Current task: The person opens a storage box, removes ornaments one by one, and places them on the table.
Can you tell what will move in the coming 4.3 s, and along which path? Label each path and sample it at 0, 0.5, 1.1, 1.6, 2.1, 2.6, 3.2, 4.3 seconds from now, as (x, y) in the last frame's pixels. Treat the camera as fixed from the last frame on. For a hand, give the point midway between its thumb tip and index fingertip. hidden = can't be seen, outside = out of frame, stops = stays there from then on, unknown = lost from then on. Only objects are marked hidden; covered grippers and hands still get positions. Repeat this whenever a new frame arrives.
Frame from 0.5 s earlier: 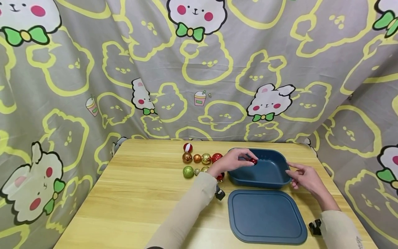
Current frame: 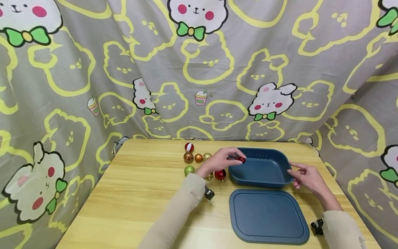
small dark red ball ornament: (242, 160) (227, 158) (202, 157) (188, 161) (182, 166) (179, 169) stops
left hand: (245, 162) (229, 160) (205, 158) (189, 163) (183, 167) (181, 171) (181, 172) (178, 169)

